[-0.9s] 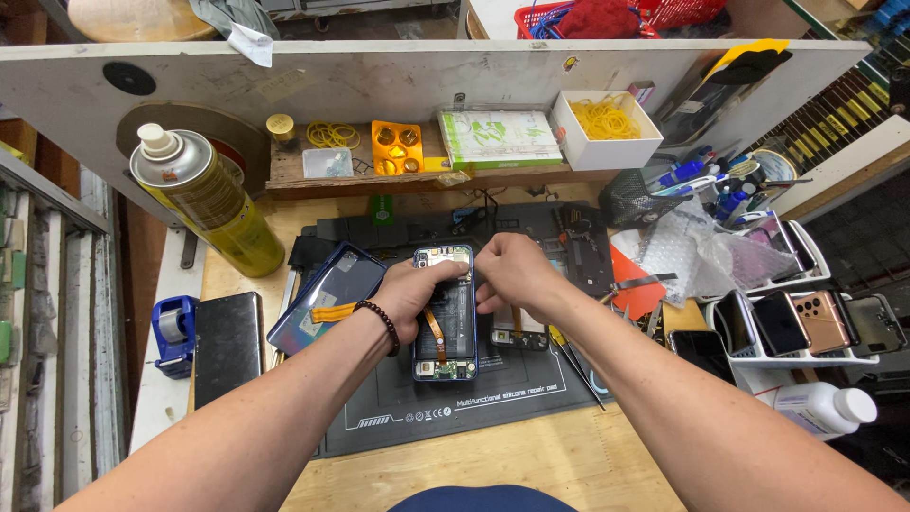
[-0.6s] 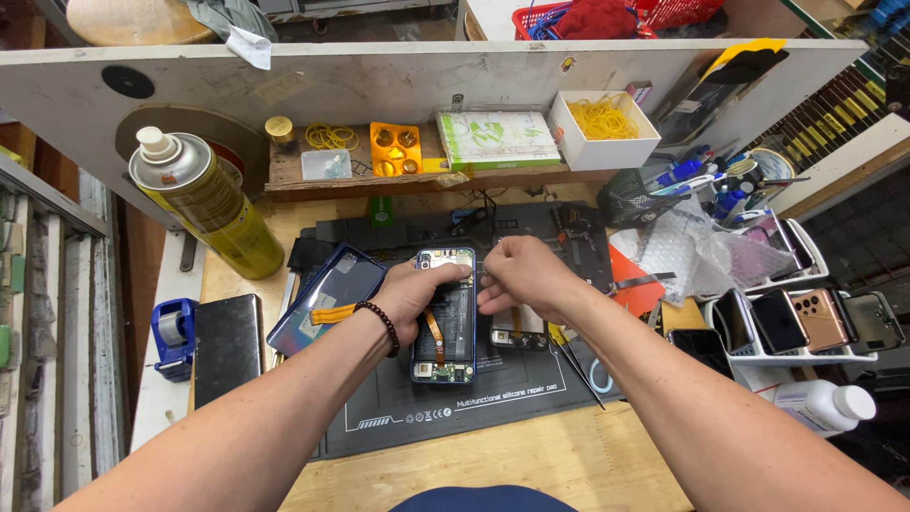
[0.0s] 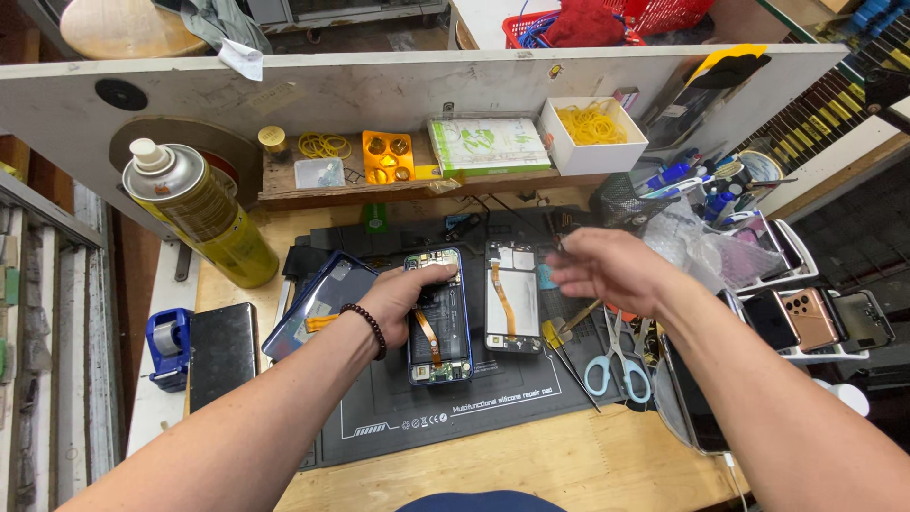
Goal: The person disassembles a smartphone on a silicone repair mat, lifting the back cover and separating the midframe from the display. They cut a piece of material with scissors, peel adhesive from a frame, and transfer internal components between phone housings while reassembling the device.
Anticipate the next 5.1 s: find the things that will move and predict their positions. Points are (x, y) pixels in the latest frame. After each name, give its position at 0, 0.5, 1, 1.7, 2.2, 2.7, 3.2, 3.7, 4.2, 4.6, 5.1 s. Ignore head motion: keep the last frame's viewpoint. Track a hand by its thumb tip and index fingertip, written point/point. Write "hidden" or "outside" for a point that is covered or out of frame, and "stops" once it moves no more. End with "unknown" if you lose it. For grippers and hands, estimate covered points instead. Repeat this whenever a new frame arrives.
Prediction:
thin dark tweezers: (574, 375) (574, 375) (574, 375) (574, 375) (574, 375) (574, 375) (540, 282) (445, 276) (443, 277) (448, 283) hidden
left hand: (450, 269)/(451, 274) (446, 268)/(447, 276) (445, 269)/(447, 275) (438, 270)/(446, 261) (420, 256)/(458, 273) (454, 282)/(451, 282) (442, 279)/(449, 276) stops
right hand: (561, 247)/(557, 252) (560, 229)/(558, 231) (506, 242)/(511, 239) (484, 265)/(475, 248) (477, 272)/(477, 248) (579, 347)/(590, 344) (541, 289)/(527, 284) (453, 282)/(456, 276) (453, 283)/(454, 276) (450, 294)/(455, 282) (457, 281)/(460, 278)

